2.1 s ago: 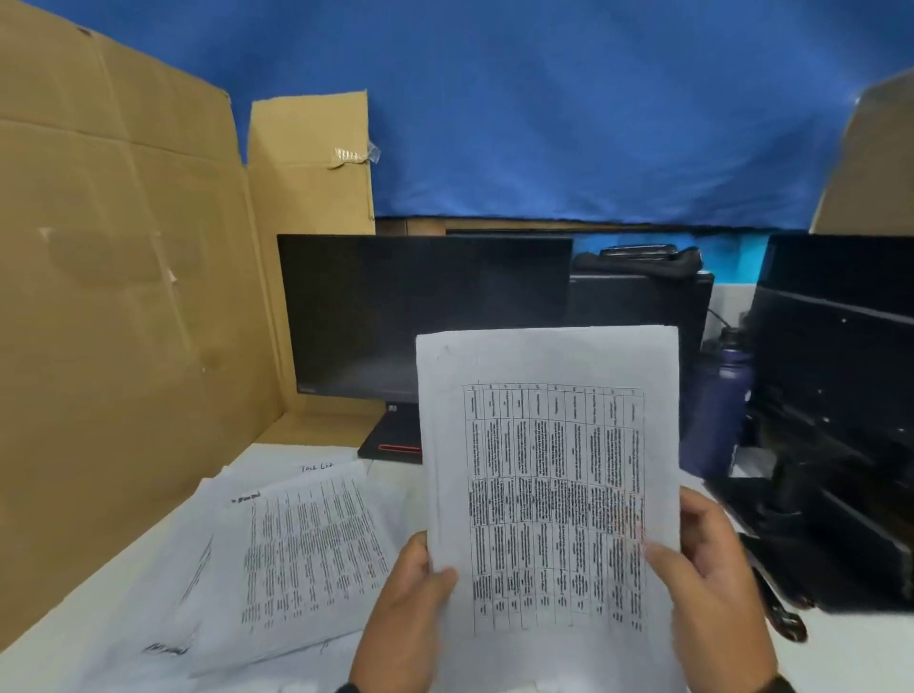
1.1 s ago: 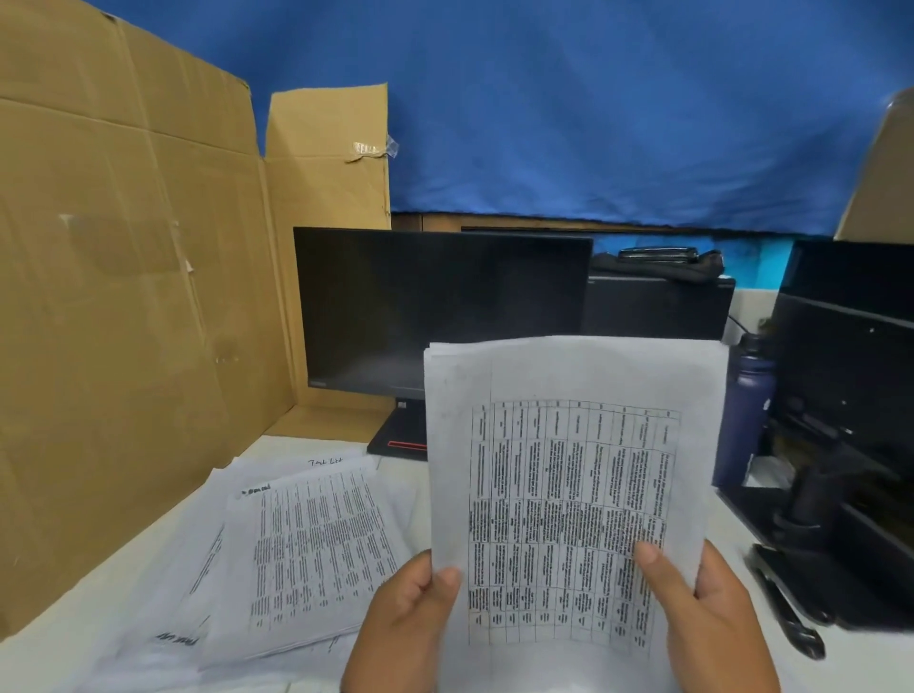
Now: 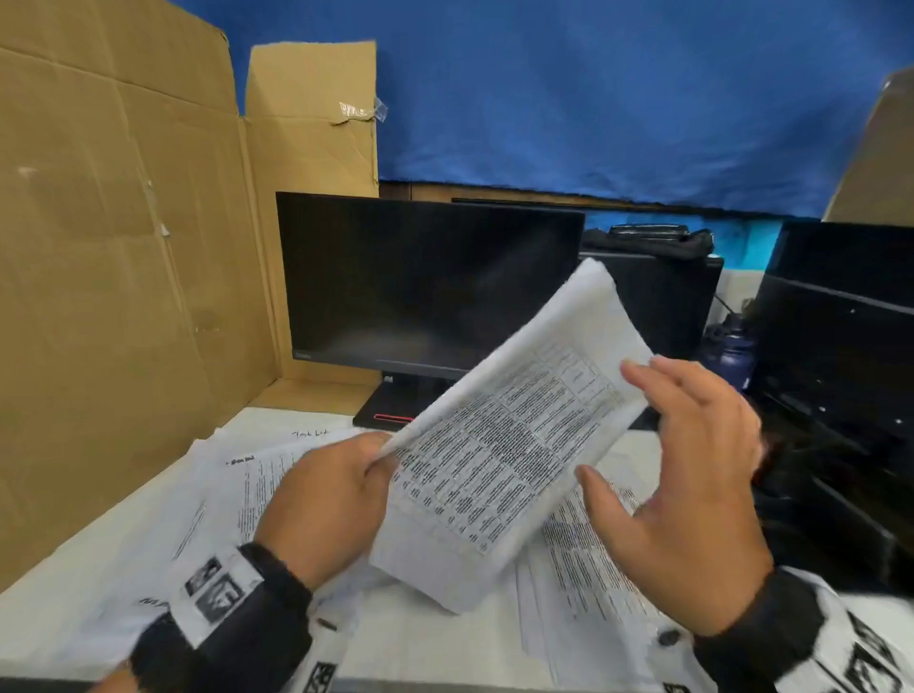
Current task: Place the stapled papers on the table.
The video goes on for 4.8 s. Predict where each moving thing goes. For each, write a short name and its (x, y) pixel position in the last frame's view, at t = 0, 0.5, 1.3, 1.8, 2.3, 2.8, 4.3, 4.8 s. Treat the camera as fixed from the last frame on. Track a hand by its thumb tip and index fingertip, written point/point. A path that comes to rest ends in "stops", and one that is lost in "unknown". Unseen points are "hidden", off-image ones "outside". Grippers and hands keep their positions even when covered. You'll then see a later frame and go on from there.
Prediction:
stack of printed table sheets: (507, 436) (532, 416) (518, 466) (516, 465) (479, 469) (459, 569) (508, 626) (519, 627)
black stapler with orange tab: hidden hidden hidden hidden hidden (755, 567) (617, 490) (622, 480)
left hand: (392, 447)/(390, 483) (426, 365)/(373, 226) (416, 443)/(439, 412) (413, 389)/(442, 369) (384, 396)/(406, 417) (380, 475)/(392, 498) (476, 572)/(460, 619) (485, 591)/(484, 611)
right hand: (583, 473)/(629, 369) (613, 399)/(613, 404) (629, 417)/(629, 386) (634, 357)/(620, 299) (639, 340)/(657, 282) (722, 553)/(762, 570) (637, 429)/(578, 457) (613, 428)/(584, 472)

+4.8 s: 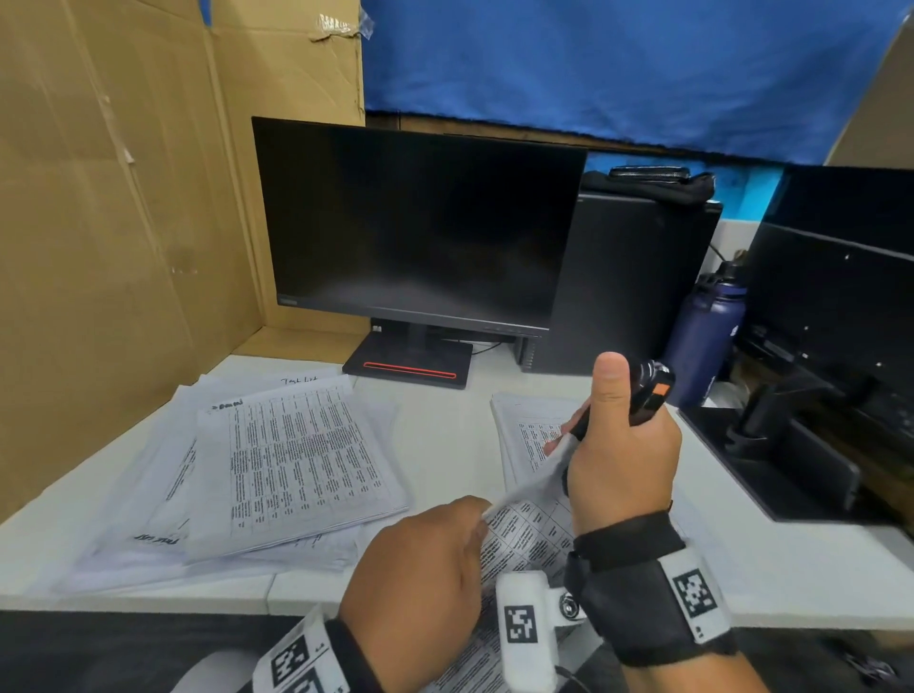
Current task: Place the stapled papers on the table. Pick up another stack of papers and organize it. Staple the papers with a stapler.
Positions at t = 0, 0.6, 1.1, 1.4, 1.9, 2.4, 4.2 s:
stack of printed table sheets: (517, 550) (517, 473) (596, 437) (633, 442) (687, 468) (658, 508) (658, 508)
stack of printed sheets with handwritten heading: (293, 460) (293, 460) (293, 460) (293, 460) (293, 460) (321, 456) (548, 582)
black stapler with orange tab: (628, 407) (758, 491) (760, 512) stops
small black staple remover: (636, 507) (636, 507) (686, 488) (718, 475) (724, 493) (689, 462) (677, 507)
left hand: (483, 519)/(482, 537) (377, 417)/(391, 421) (445, 397)/(458, 404) (492, 397)/(497, 405) (561, 424)/(520, 408) (307, 428)/(290, 413) (519, 563)/(537, 543)
right hand: (620, 358)/(585, 405) (722, 455)/(733, 477) (621, 515)/(619, 500) (721, 475)/(718, 476) (722, 483)/(747, 489) (682, 467)/(672, 454) (587, 516)/(587, 511)

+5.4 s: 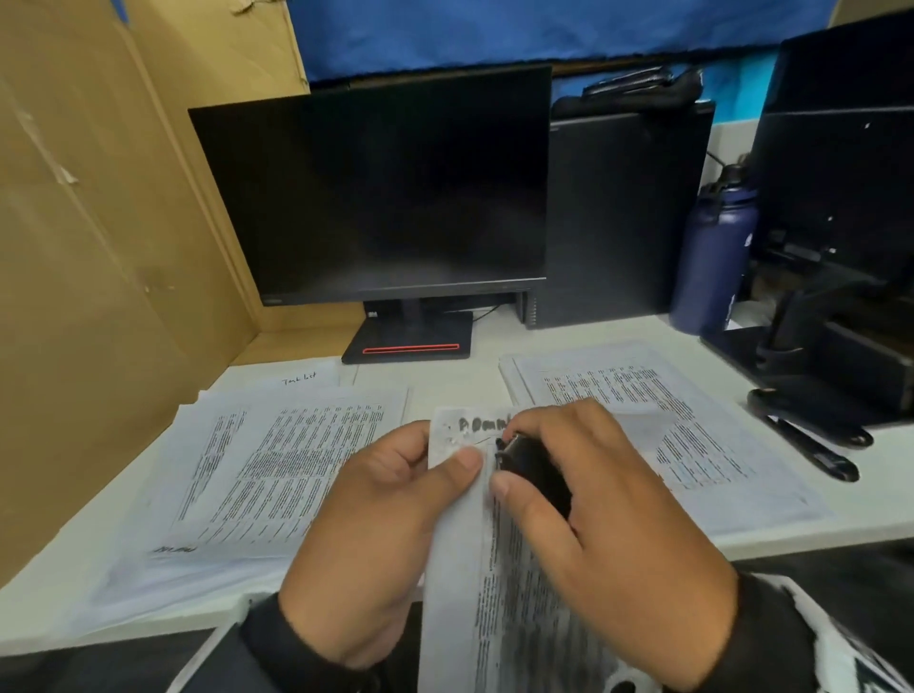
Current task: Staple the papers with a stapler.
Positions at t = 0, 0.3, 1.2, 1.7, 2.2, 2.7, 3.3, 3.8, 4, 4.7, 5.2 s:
stack of printed sheets with handwritten heading: (521, 586) (514, 592) (526, 561) (529, 558) (569, 534) (501, 555) (511, 549) (531, 543) (524, 558) (507, 583) (528, 580)
small black staple remover: (533, 469) (533, 474) (546, 478) (548, 476) (592, 408) (543, 468) (548, 472) (554, 459) (553, 469) (519, 498) (524, 475)
left hand: (475, 457)/(497, 436) (481, 462)/(505, 435) (498, 453)/(517, 456) (494, 456)/(522, 451) (506, 454)/(520, 450) (485, 432)/(495, 439) (492, 453)/(509, 474) (486, 443)/(516, 439) (489, 430)/(503, 448) (478, 438)/(502, 456) (478, 441)/(494, 472)
right hand: (493, 486)/(499, 456) (479, 494)/(514, 462) (495, 486)/(527, 484) (504, 484)/(526, 476) (562, 404)/(576, 390) (500, 487)/(525, 470) (505, 491)/(526, 469) (494, 472)/(524, 455) (505, 479)/(529, 452) (498, 479)/(499, 461) (493, 478)/(516, 454)

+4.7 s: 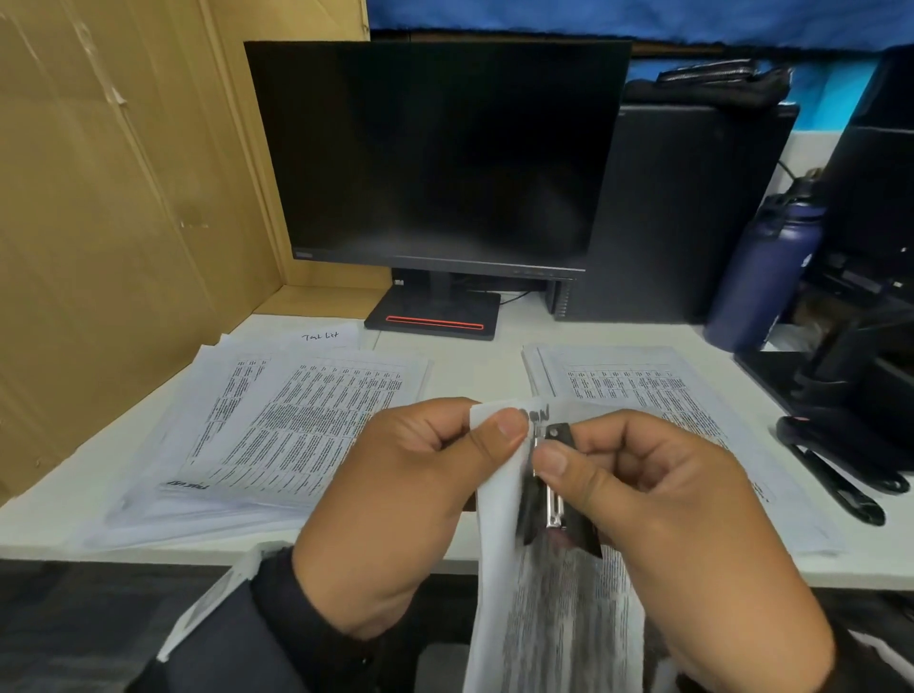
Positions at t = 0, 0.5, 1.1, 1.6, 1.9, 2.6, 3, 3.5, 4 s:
stack of printed sheets with handwritten heading: (564, 586) (562, 579) (558, 572) (523, 534) (527, 533) (565, 521) (546, 528) (533, 553) (522, 558)
small black staple remover: (557, 493) (552, 469) (526, 443) (483, 430) (491, 435) (668, 449) hidden hidden hidden
left hand: (517, 424)/(535, 446) (512, 427)/(520, 460) (482, 417)/(503, 431) (444, 418)/(463, 432) (436, 423)/(456, 436) (438, 426)/(458, 438) (497, 400)/(497, 416) (507, 407)/(516, 436) (493, 388)/(472, 427)
right hand: (544, 471)/(535, 451) (522, 467)/(550, 446) (502, 440)/(524, 435) (462, 427)/(482, 426) (463, 434)/(481, 432) (629, 405)/(656, 410) (510, 417)/(514, 424) (527, 416)/(532, 436) (516, 420)/(510, 427)

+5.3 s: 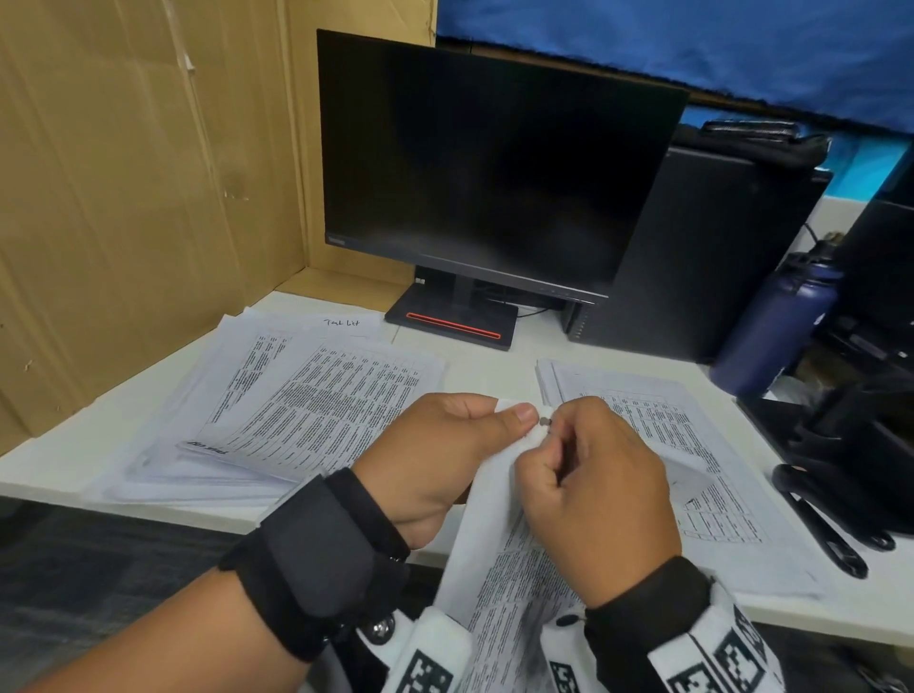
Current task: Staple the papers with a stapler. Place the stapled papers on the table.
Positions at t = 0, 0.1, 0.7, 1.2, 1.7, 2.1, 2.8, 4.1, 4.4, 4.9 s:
stack of printed sheets with handwritten heading: (528, 579) (528, 582) hidden hidden hidden (557, 358) (561, 423) (573, 403) (590, 330) (558, 403)

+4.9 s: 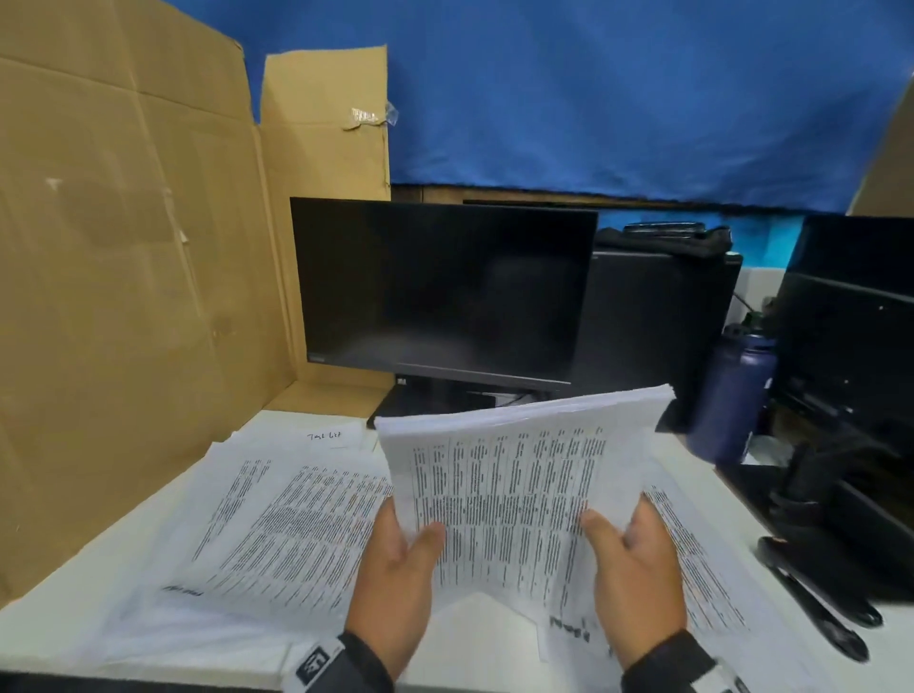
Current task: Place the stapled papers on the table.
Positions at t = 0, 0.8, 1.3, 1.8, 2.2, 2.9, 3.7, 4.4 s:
stack of printed sheets with handwritten heading: (514, 507) (529, 604) (524, 636) (488, 654) (490, 652) (526, 668) (414, 480) (501, 527)
black stapler with orange tab: (817, 593) (817, 593) (817, 593) (817, 593) (827, 598) (652, 536) (714, 574) (707, 596)
left hand: (435, 521)/(440, 488) (462, 557)/(446, 573) (483, 548)/(472, 566) (441, 531)/(429, 573) (439, 530)/(430, 568) (497, 571)/(464, 608) (307, 413)/(337, 412) (411, 489)/(431, 474)
right hand: (587, 512)/(585, 505) (562, 463)/(564, 484) (536, 500)/(537, 525) (738, 519)/(752, 509) (818, 584)/(838, 606) (722, 471)/(634, 485) (688, 551)/(706, 571) (586, 549)/(576, 502)

